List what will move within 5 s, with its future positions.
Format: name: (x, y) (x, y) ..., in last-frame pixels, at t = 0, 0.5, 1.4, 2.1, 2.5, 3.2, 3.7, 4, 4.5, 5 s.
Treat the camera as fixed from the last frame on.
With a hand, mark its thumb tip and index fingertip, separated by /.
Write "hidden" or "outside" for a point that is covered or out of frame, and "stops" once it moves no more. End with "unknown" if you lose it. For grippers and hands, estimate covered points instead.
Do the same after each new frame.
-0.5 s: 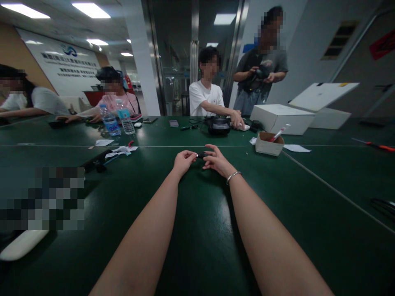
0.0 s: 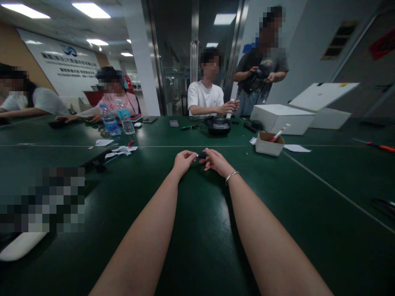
left hand: (198, 153)/(196, 155) (198, 153)/(196, 155) (197, 150)/(197, 161) (197, 154)/(197, 154) (197, 154)/(196, 154) (197, 155)/(197, 154) (198, 155)/(198, 153) (199, 156)/(198, 154) (198, 157)/(198, 154) (191, 150)/(193, 154)

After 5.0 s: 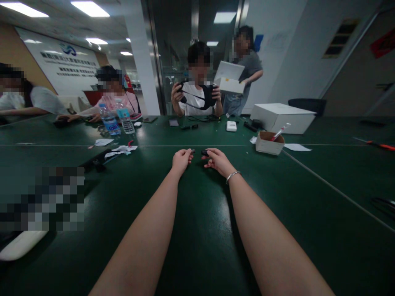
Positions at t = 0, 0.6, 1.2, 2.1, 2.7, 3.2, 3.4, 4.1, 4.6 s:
left hand: (191, 150)/(193, 154) (198, 154)/(198, 158) (198, 153)/(198, 160) (199, 157)/(199, 157) (198, 154)/(198, 160) (197, 152)/(198, 160) (197, 151)/(197, 160) (197, 153)/(199, 154) (196, 153)/(199, 154)

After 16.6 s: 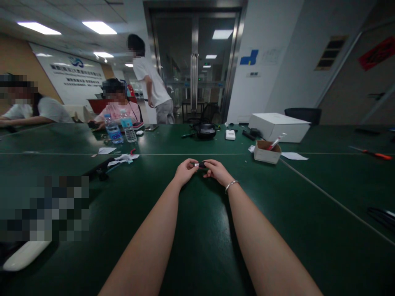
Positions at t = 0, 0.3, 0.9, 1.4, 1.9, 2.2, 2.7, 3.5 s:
left hand: (199, 166)/(198, 163) (197, 164)/(197, 165) (195, 161)/(196, 167) (195, 160)/(195, 168) stops

